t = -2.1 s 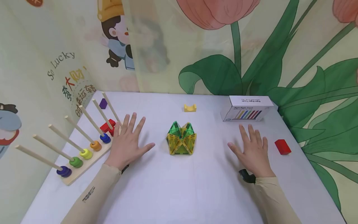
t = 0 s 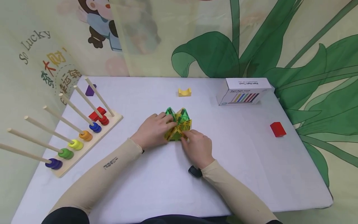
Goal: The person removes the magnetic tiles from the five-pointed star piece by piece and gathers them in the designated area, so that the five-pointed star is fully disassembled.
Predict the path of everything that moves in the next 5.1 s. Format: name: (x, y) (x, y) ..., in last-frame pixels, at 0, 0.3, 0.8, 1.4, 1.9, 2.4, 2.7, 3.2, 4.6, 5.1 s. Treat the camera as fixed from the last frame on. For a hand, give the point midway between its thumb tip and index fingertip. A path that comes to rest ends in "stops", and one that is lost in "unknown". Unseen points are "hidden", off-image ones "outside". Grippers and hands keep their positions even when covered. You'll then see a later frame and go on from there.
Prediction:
yellow triangular magnetic tile: (184, 128) (184, 128) (185, 129) (193, 143) (221, 137) stops
yellow triangular magnetic tile: (171, 133) (171, 133) (171, 133) (171, 133) (171, 133) (171, 133) (172, 131) (176, 136) (160, 176) (160, 176)
right hand: (181, 136) (181, 136) (183, 136) (197, 147) (228, 141) (180, 138) (176, 133) (181, 137) (179, 131) (178, 131)

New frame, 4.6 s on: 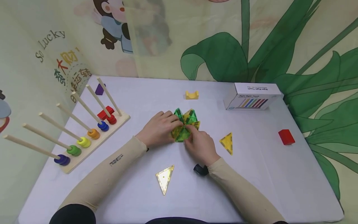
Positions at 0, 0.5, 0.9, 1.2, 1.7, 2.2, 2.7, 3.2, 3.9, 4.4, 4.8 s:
light green triangular magnetic tile: (182, 134) (182, 135) (182, 136) (184, 140) (185, 143) (201, 163) (211, 170) hidden hidden hidden hidden
left hand: (178, 132) (177, 131) (177, 132) (177, 132) (177, 132) (177, 130) (168, 120) (173, 116) (173, 118) (172, 119) (171, 120)
right hand: (185, 133) (184, 133) (183, 134) (183, 139) (184, 143) (201, 159) (211, 163) (185, 143) (176, 133) (176, 133) (181, 131)

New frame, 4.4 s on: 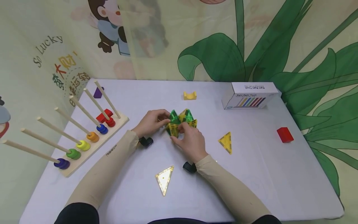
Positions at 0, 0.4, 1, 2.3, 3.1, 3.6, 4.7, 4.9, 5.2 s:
yellow triangular magnetic tile: (173, 129) (176, 128) (177, 127) (177, 128) (177, 128) (178, 127) (204, 131) stops
left hand: (170, 120) (169, 121) (168, 123) (170, 124) (175, 130) stops
right hand: (174, 134) (179, 131) (181, 129) (182, 130) (182, 130) (182, 129) (210, 128) (202, 126) (186, 126)

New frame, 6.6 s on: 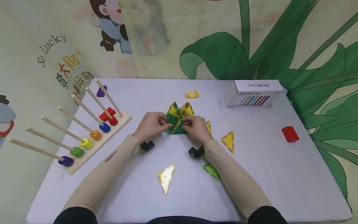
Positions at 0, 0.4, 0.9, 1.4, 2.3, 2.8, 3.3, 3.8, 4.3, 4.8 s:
yellow triangular magnetic tile: (176, 126) (176, 126) (173, 125) (171, 128) (168, 129) (169, 130) (168, 130) (148, 147) (136, 150) (136, 154)
teal triangular magnetic tile: (180, 129) (179, 130) (179, 130) (178, 131) (177, 133) (177, 134) (177, 138) (188, 155) (186, 162) (186, 162)
left hand: (169, 126) (169, 126) (168, 125) (169, 125) (165, 125) (167, 123) (165, 131) (147, 142) (134, 148) (165, 119)
right hand: (180, 124) (180, 125) (180, 125) (179, 127) (178, 129) (179, 130) (179, 134) (186, 150) (185, 157) (185, 145)

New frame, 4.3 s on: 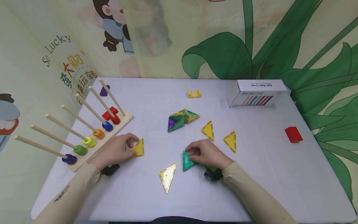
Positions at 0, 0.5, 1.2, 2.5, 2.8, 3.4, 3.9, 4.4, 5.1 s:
green triangular magnetic tile: (178, 123) (178, 123) (179, 124) (187, 123) (188, 122) (186, 121) hidden hidden hidden
green and yellow magnetic tile star structure: (185, 117) (185, 117) (181, 115) (170, 115) stops
left hand: (136, 147) (167, 118) (172, 120) (169, 127) stops
right hand: (187, 156) (187, 144) (180, 129) (188, 124) (192, 119) (189, 119) (172, 117) stops

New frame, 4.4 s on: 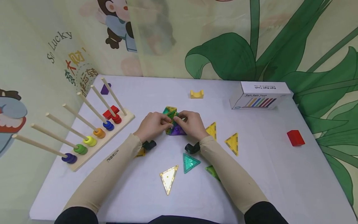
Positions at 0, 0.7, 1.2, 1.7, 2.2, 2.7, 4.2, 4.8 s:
green triangular magnetic tile: (173, 123) (174, 124) (177, 125) (176, 128) (176, 134) (181, 128) (263, 150) (264, 151)
purple triangular magnetic tile: (177, 131) (177, 131) (177, 131) (177, 131) (177, 131) (176, 134) (164, 154) (163, 155)
left hand: (171, 125) (170, 125) (169, 124) (169, 124) (169, 123) (172, 134) (164, 152) (164, 115)
right hand: (174, 118) (174, 119) (177, 121) (180, 126) (182, 130) (188, 125) (270, 152) (258, 139)

